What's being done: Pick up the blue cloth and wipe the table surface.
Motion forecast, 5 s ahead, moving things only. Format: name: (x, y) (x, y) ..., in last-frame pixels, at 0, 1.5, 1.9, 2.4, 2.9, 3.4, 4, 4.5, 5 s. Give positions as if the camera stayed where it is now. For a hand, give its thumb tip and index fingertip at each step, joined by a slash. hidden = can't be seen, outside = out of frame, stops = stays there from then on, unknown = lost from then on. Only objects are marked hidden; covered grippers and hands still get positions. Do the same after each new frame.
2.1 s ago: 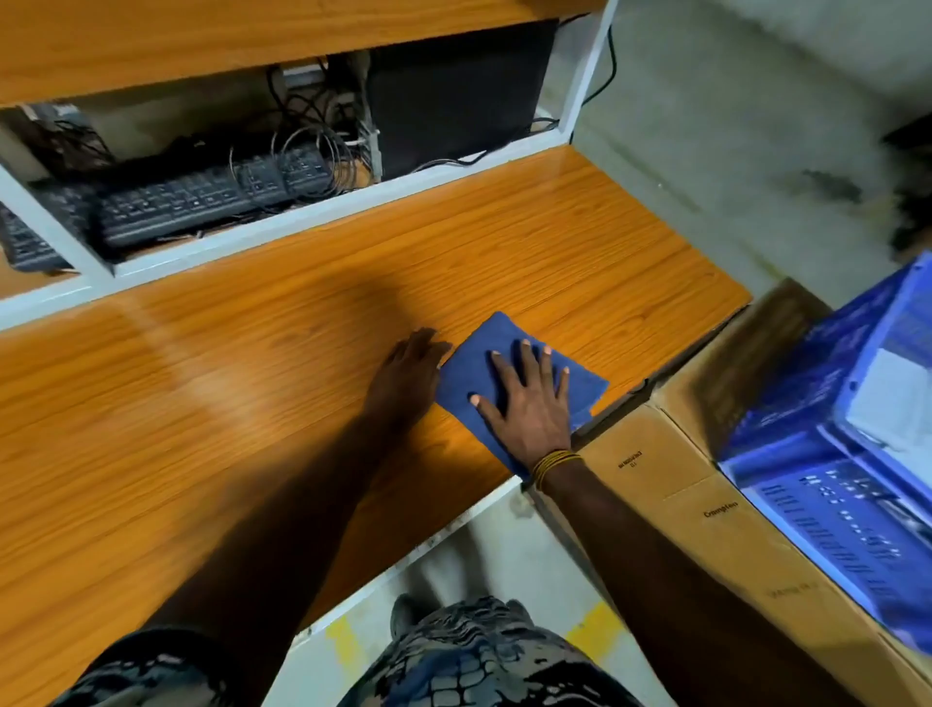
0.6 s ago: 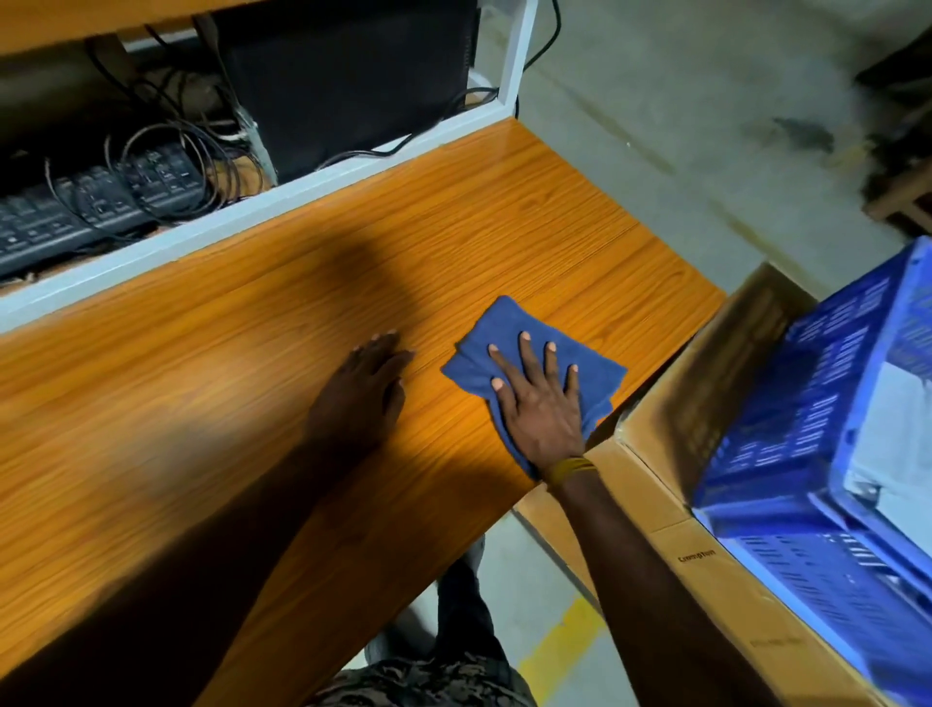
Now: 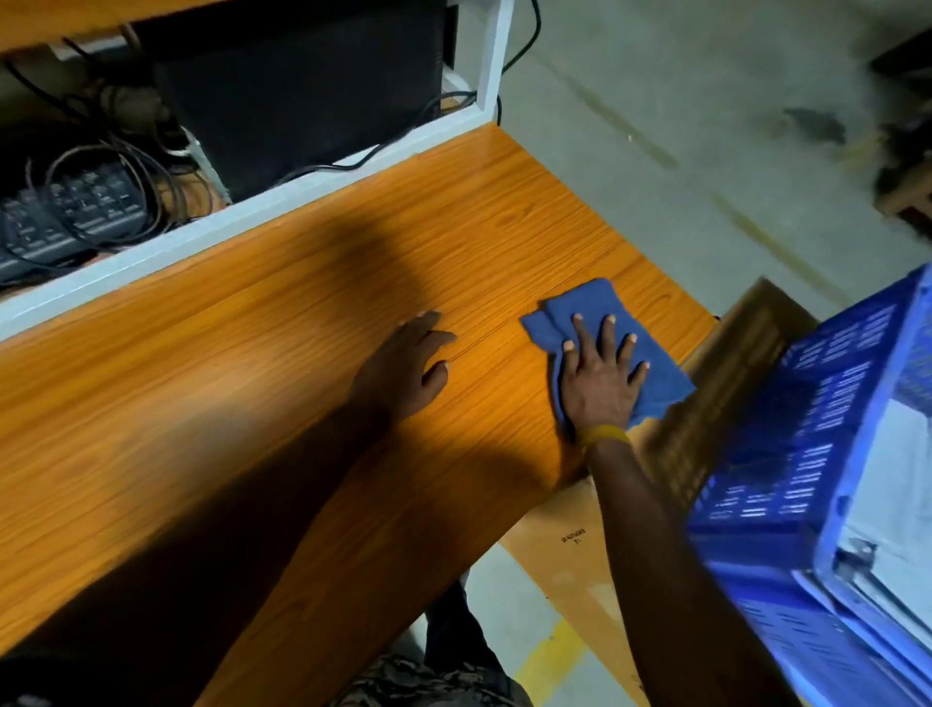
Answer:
blue cloth: (604, 357) (588, 255) (572, 237) (527, 209) (491, 194) (449, 208) (419, 222) (373, 227) (330, 254)
left hand: (443, 368)/(444, 344) (474, 322)/(469, 292) (468, 305)/(458, 281) (453, 275)/(446, 253) (457, 281)/(447, 261) (450, 281)/(442, 268) (358, 349)/(359, 333) (360, 345)/(355, 332) (330, 417)/(334, 396)
right hand: (569, 347)/(584, 319) (550, 251)/(556, 232) (533, 230)/(540, 211) (490, 209)/(492, 189) (460, 199)/(457, 179) (425, 220)/(412, 200) (394, 237)/(381, 218) (339, 236)/(330, 216) (290, 275)/(278, 252)

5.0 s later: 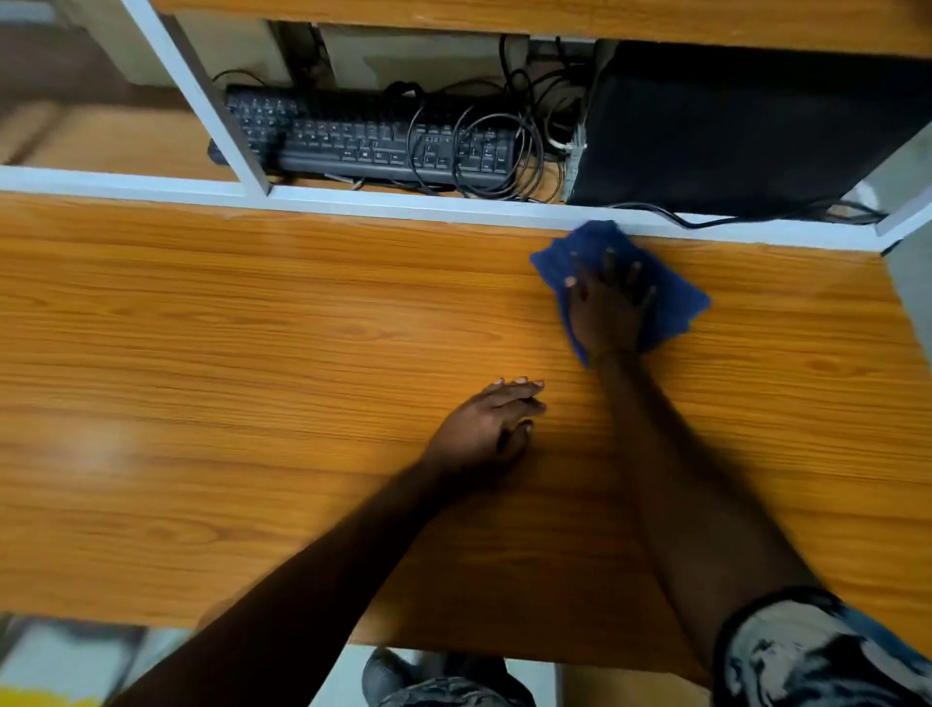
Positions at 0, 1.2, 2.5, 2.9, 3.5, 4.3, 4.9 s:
blue cloth: (616, 290) (542, 413) (434, 538) (436, 510) (441, 509) (457, 414) (483, 341)
left hand: (526, 426)/(539, 410) (436, 491)/(449, 459) (319, 633)/(343, 584) (321, 617)/(341, 576) (335, 565)/(349, 530) (349, 491)/(352, 459) (353, 441)/(355, 409)
right hand: (572, 287)/(575, 262) (507, 431)/(493, 395) (384, 559)/(383, 509) (379, 521)/(382, 475) (397, 531)/(397, 481) (419, 433)/(410, 399) (446, 353)/(439, 327)

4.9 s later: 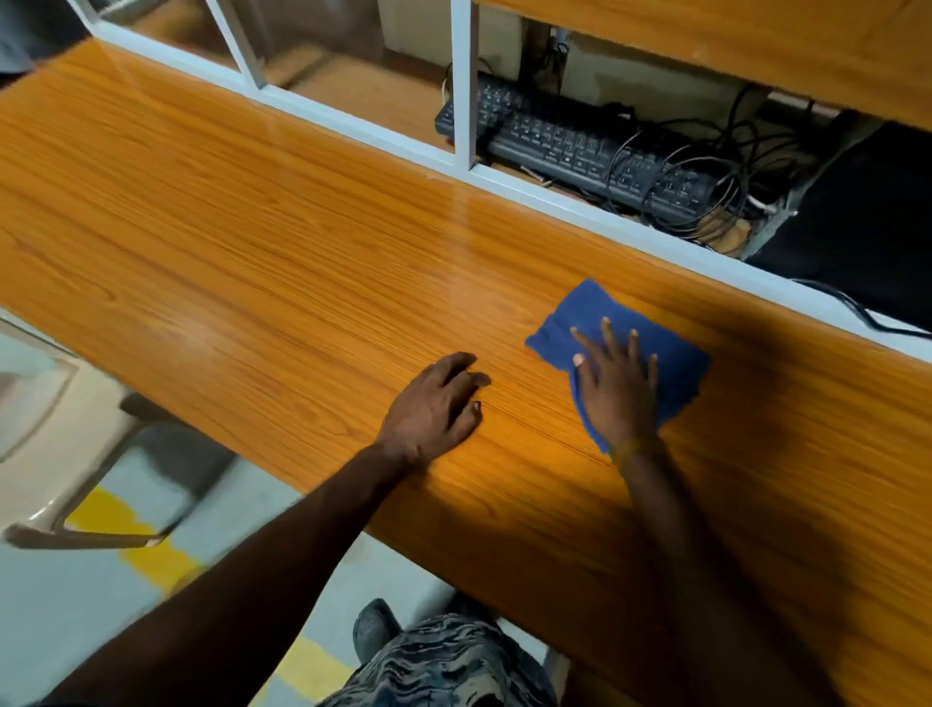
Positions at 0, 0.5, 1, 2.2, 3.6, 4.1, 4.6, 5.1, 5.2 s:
blue cloth: (617, 361) (633, 312) (584, 265) (469, 313) (359, 368) (358, 385) (360, 336) (381, 286) (406, 280)
left hand: (476, 403)/(485, 377) (486, 379)/(490, 353) (485, 375)/(484, 353) (400, 389)/(404, 372) (267, 437)/(279, 415) (256, 405)/(271, 384) (274, 349)/(285, 341) (291, 303)/(298, 293) (291, 298)/(300, 288)
right hand: (579, 360)/(579, 334) (594, 314)/(592, 291) (549, 273)/(546, 253) (437, 330)/(424, 304) (322, 378)/(318, 348) (317, 393)/(322, 360) (320, 349)/(321, 319) (351, 302)/(346, 278) (380, 293)/(374, 273)

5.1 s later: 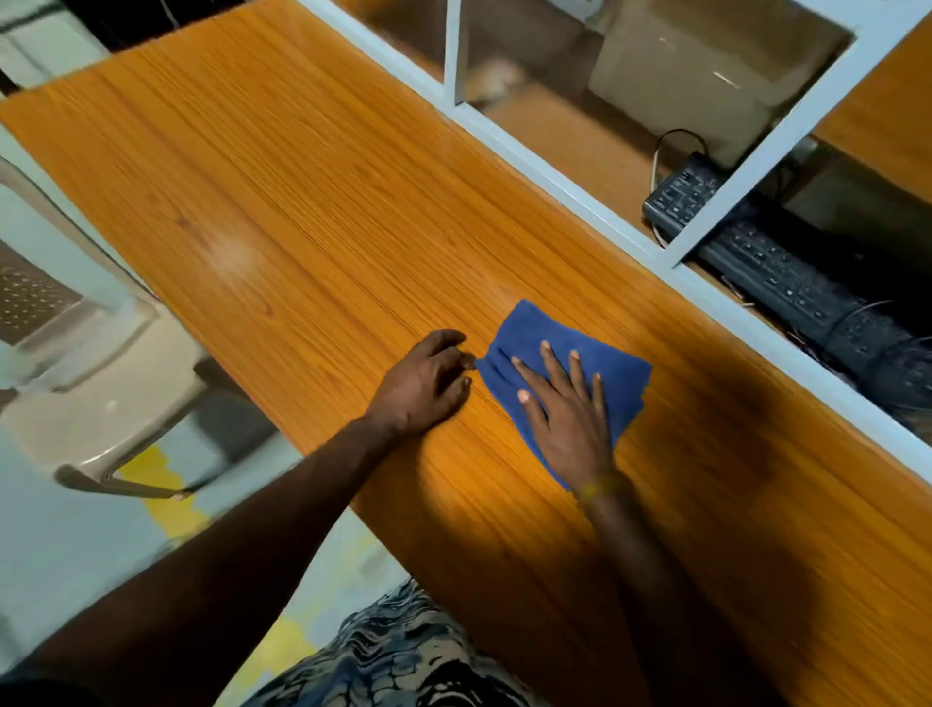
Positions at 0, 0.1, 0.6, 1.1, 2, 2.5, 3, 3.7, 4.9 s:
blue cloth: (564, 386) (591, 386) (620, 328) (604, 270) (487, 294) (449, 324) (409, 365) (417, 413) (353, 336)
left hand: (466, 380)/(469, 365) (468, 374)/(471, 359) (494, 344)/(496, 327) (489, 344)/(494, 326) (427, 378)/(431, 360) (381, 398)/(388, 375) (317, 426)/(326, 410) (252, 443)/(276, 419) (247, 367)/(259, 355)
right hand: (526, 394)/(522, 361) (558, 392)/(552, 362) (587, 329)/(585, 304) (576, 267)/(572, 250) (458, 306)/(442, 282) (419, 340)/(403, 313) (374, 382)/(360, 351) (375, 415)/(382, 382) (321, 350)/(313, 320)

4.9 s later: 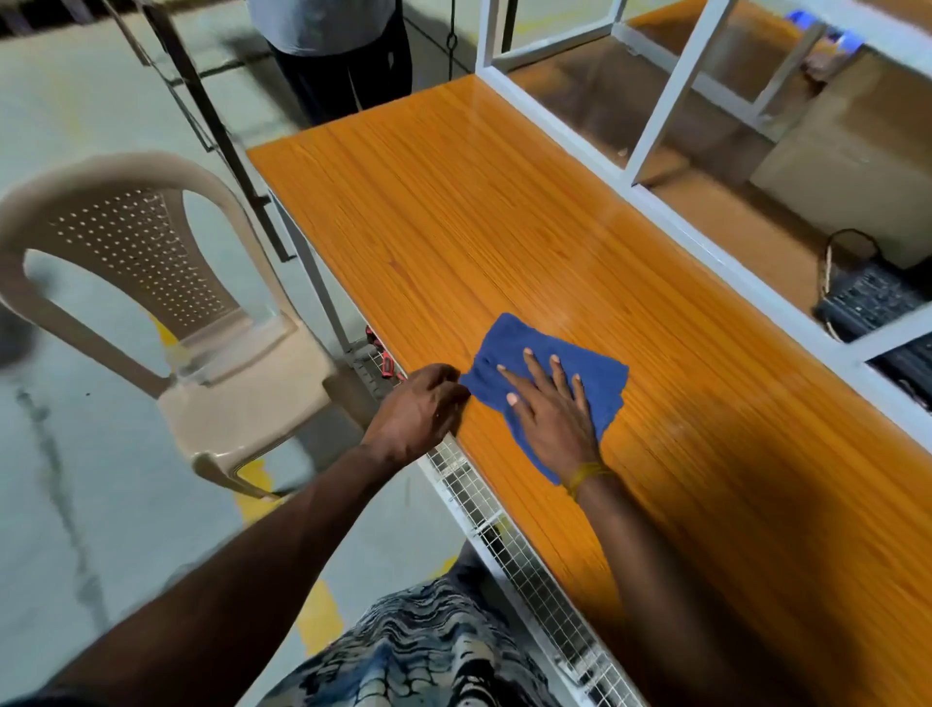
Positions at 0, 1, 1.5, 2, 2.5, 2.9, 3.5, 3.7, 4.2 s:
blue cloth: (546, 389) (513, 354) (466, 314) (481, 304) (487, 287) (483, 278) (509, 235) (547, 243) (562, 218)
left hand: (456, 405)/(463, 394) (565, 355)/(547, 324) (515, 318)/(502, 281) (519, 318)/(520, 284) (514, 310)/(530, 282) (500, 305)/(525, 288) (530, 259)/(552, 241) (581, 262)/(592, 236) (594, 231)/(604, 208)
right hand: (515, 398)/(508, 369) (595, 363)/(592, 347) (584, 383)/(583, 353) (584, 374)/(581, 345) (582, 370)/(580, 341) (581, 343)/(589, 324) (579, 338)/(589, 322) (581, 331)/(591, 316) (591, 298)/(600, 285)

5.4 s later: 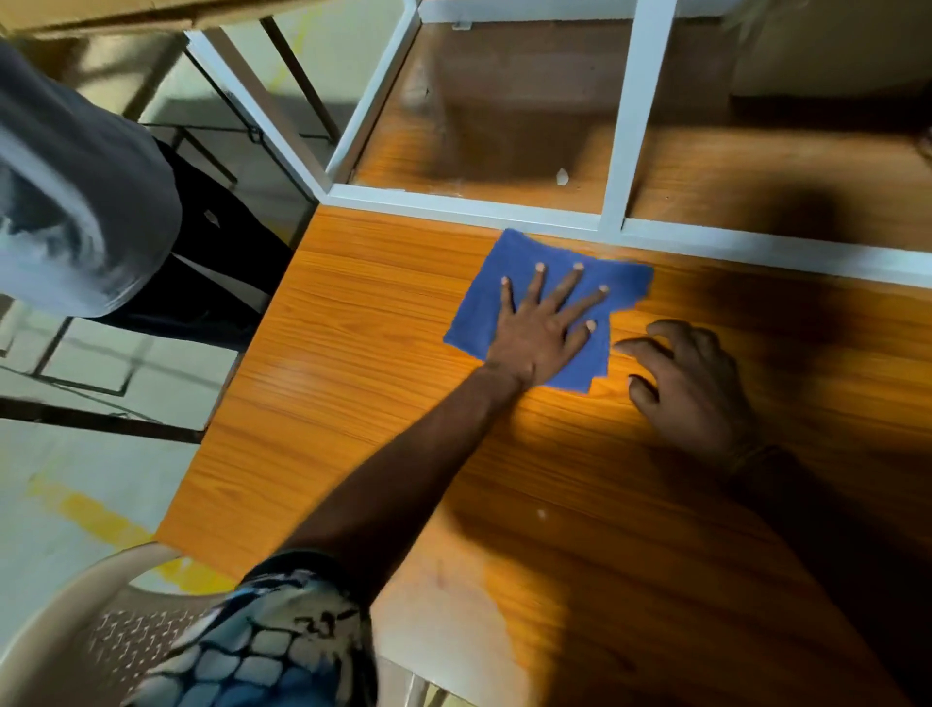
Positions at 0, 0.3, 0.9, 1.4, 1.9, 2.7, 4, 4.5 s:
blue cloth: (542, 309) (463, 292) (443, 275) (394, 272) (348, 262) (330, 329) (290, 400) (268, 438)
left hand: (587, 324)/(595, 284) (505, 293)/(510, 258) (487, 268)/(483, 234) (436, 257)/(428, 229) (383, 241)/(373, 219) (368, 331)/(373, 298) (330, 383)/(319, 350) (307, 417)/(294, 386)
right hand: (636, 384)/(628, 350) (625, 379)/(618, 346) (538, 345)/(526, 311) (492, 324)/(485, 289) (479, 317)/(470, 283) (441, 364)/(427, 325) (396, 436)/(386, 382) (391, 510)/(362, 455)

